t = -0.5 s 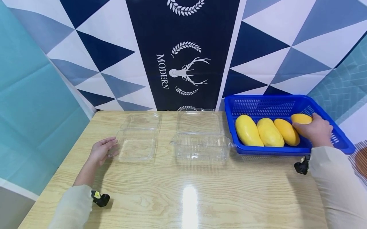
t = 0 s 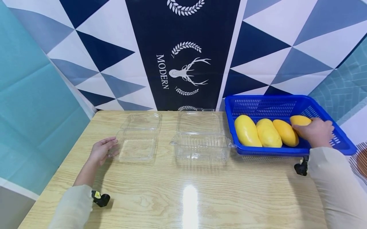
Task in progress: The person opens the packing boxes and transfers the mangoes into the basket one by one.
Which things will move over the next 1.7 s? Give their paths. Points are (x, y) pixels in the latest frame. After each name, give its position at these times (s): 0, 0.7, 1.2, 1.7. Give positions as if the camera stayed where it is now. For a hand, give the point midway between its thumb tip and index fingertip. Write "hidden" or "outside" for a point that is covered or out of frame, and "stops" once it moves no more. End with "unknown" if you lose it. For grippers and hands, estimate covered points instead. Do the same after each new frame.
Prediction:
right hand: (310, 122) (309, 125) (307, 129) unknown

